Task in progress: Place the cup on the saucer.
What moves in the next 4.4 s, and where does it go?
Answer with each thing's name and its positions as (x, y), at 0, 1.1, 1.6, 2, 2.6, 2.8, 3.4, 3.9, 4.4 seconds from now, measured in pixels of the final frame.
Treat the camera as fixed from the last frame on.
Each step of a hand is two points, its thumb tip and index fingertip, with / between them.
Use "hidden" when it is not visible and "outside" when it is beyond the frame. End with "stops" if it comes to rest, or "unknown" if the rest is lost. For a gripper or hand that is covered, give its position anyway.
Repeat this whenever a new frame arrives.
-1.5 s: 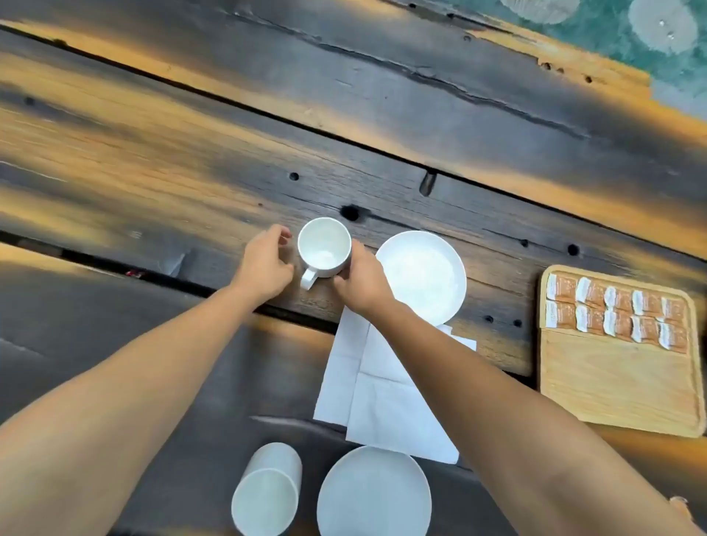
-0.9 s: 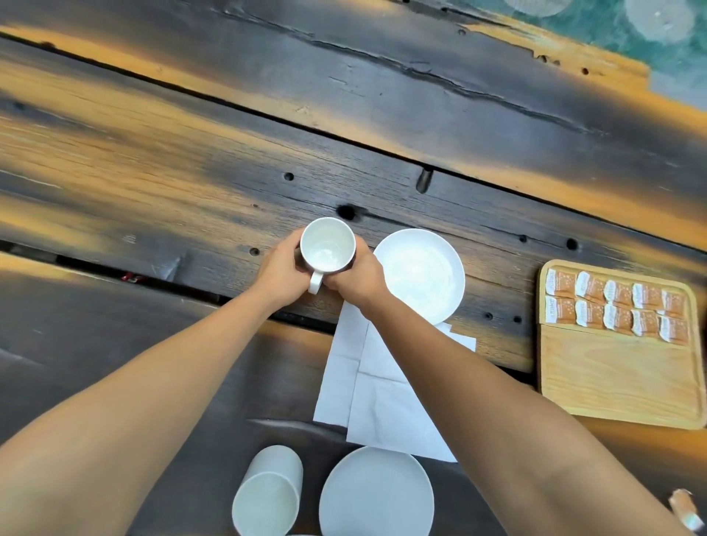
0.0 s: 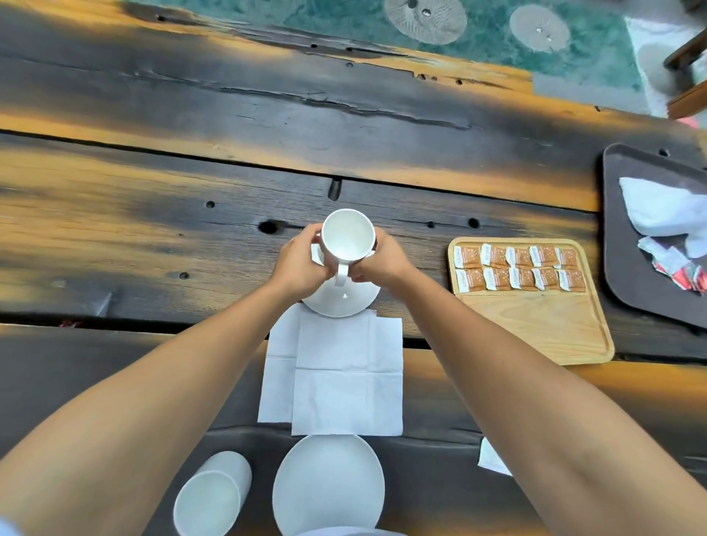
white ceramic cup: (347, 240) (338, 259) stops
left hand: (333, 265)/(329, 230) (337, 283)/(322, 251) (336, 282)/(325, 251) (335, 284)/(316, 249) (295, 350)/(298, 330) (271, 403)/(280, 393) outside outside outside/(180, 513)
right hand: (355, 276)/(348, 240) (344, 286)/(343, 251) (338, 284)/(348, 253) (339, 287)/(355, 246) (352, 331)/(369, 301) (326, 394)/(334, 363) outside/(277, 525) outside/(261, 524) outside/(249, 503)

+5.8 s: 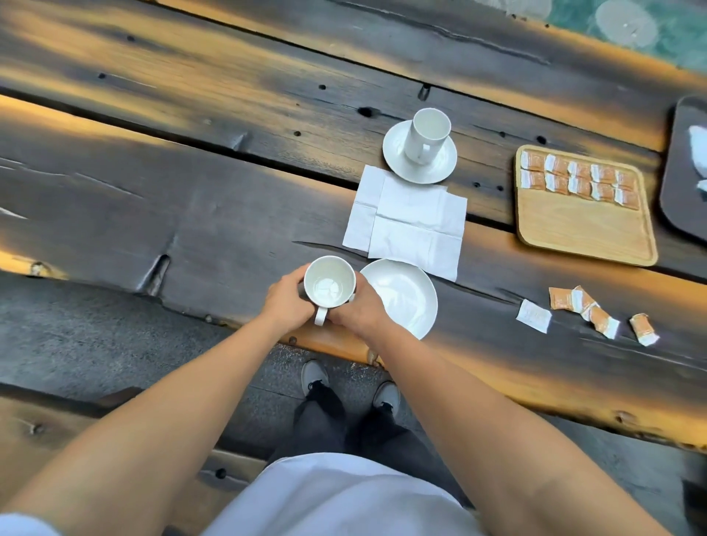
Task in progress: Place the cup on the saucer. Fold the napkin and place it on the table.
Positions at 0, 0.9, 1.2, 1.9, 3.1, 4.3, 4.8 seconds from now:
white ceramic cup: (329, 283) (427, 318) (409, 307) (406, 294) (400, 300) stops
left hand: (311, 304)/(323, 268) (406, 338)/(419, 302) (391, 328)/(402, 292) (390, 317)/(398, 282) (387, 314)/(389, 279) (433, 274)/(445, 272) (409, 221)/(418, 220)
right hand: (320, 309)/(329, 278) (415, 341)/(425, 315) (412, 342)/(416, 304) (410, 323)/(412, 290) (402, 326)/(413, 288) (463, 279)/(458, 273) (456, 233)/(454, 234)

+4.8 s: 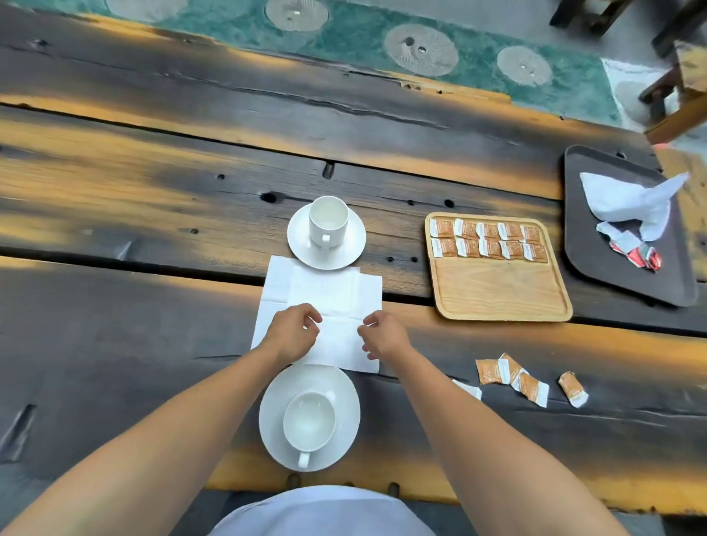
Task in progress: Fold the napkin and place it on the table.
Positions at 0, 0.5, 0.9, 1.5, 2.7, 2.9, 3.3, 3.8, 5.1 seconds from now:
white paper napkin: (336, 317) (332, 316) (333, 319) (339, 317) (346, 307) (346, 308) (348, 318) (350, 329) (344, 332)
left hand: (309, 325)/(320, 322) (288, 302)/(294, 300) (288, 295)/(287, 291) (310, 290)/(292, 281) (303, 287)/(302, 287) (301, 289)/(303, 291) (293, 294)/(302, 305) (309, 336)/(308, 326) (307, 310)/(298, 303)
right hand: (363, 328)/(364, 325) (371, 307)/(375, 304) (375, 302)/(382, 293) (381, 299)/(384, 290) (396, 295)/(390, 296) (399, 286)/(388, 292) (405, 280)/(395, 297) (399, 327)/(394, 322) (394, 326)/(389, 315)

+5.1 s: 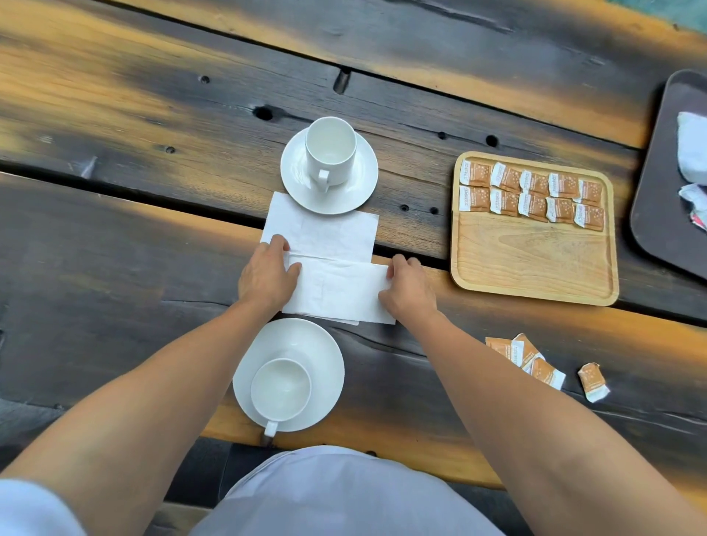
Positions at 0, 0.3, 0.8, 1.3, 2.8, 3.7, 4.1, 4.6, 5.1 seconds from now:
white paper napkin: (338, 290) (339, 290) (338, 293) (341, 280) (299, 281) (304, 283) (302, 286) (308, 285) (310, 284)
left hand: (296, 261)/(286, 251) (298, 262)/(291, 255) (293, 258)/(296, 258) (291, 250)/(293, 249) (259, 276)/(269, 269) (289, 274)/(285, 265) (297, 269)/(293, 277) (300, 277)/(294, 265) (292, 272)/(287, 268)
right hand: (396, 290)/(392, 276) (391, 290)/(388, 266) (392, 279)/(390, 276) (386, 263)/(387, 261) (285, 250)/(301, 260) (314, 271)/(305, 264) (305, 301)/(298, 261) (316, 308)/(313, 267) (313, 305)/(314, 267)

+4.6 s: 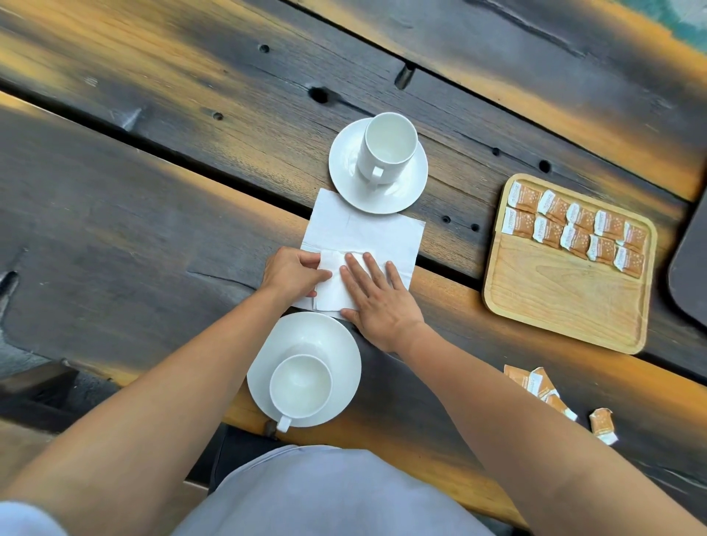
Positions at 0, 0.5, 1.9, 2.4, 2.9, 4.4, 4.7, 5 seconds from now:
white paper napkin: (338, 282) (340, 281) (352, 280) (352, 279) (352, 279) (424, 247) (457, 215) (455, 206)
left hand: (331, 272)/(327, 258) (324, 266)/(319, 260) (350, 291)/(353, 260) (344, 270)/(340, 239) (349, 268)/(341, 244) (402, 243)/(395, 241) (437, 215)/(427, 215) (433, 208)/(422, 210)
right hand: (342, 306)/(345, 264) (341, 304)/(346, 264) (349, 332)/(365, 277) (373, 280)/(389, 267) (376, 269)/(379, 269) (442, 254)/(447, 251) (471, 222)/(478, 218) (470, 213)/(474, 214)

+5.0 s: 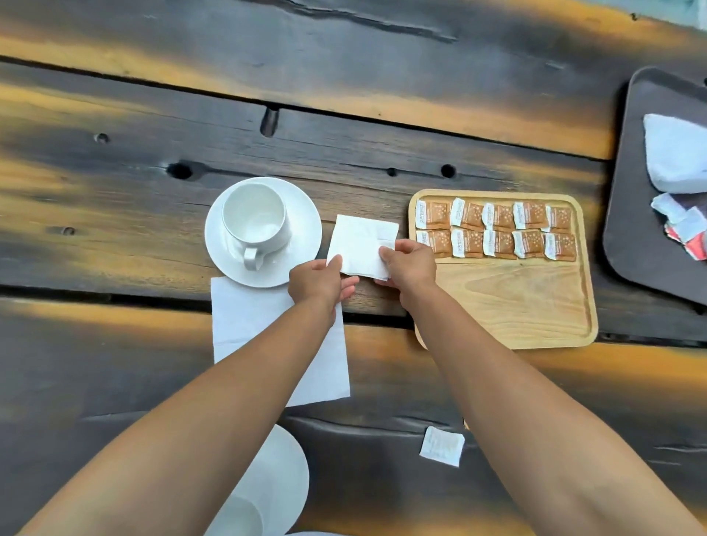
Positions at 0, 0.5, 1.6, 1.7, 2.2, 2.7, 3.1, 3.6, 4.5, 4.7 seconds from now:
white paper napkin: (271, 332) (271, 332) (285, 337) (288, 340) (293, 340) (307, 358) (306, 355) (310, 356) (295, 353) (293, 353)
left hand: (337, 258)/(328, 262) (349, 263)/(331, 265) (237, 324)/(222, 317) (234, 323)/(225, 321) (236, 337)/(225, 335) (236, 364)/(250, 367) (224, 371)/(255, 375) (275, 366)/(275, 335) (270, 389)/(245, 325) (261, 393)/(238, 323)
right hand: (380, 249)/(389, 245) (391, 248)/(393, 244) (323, 317)/(341, 299) (319, 319)/(334, 303) (334, 329)/(339, 324) (370, 346)/(359, 346) (380, 370)/(361, 360) (345, 356)/(341, 330) (320, 382)/(334, 328) (323, 382)/(344, 321)

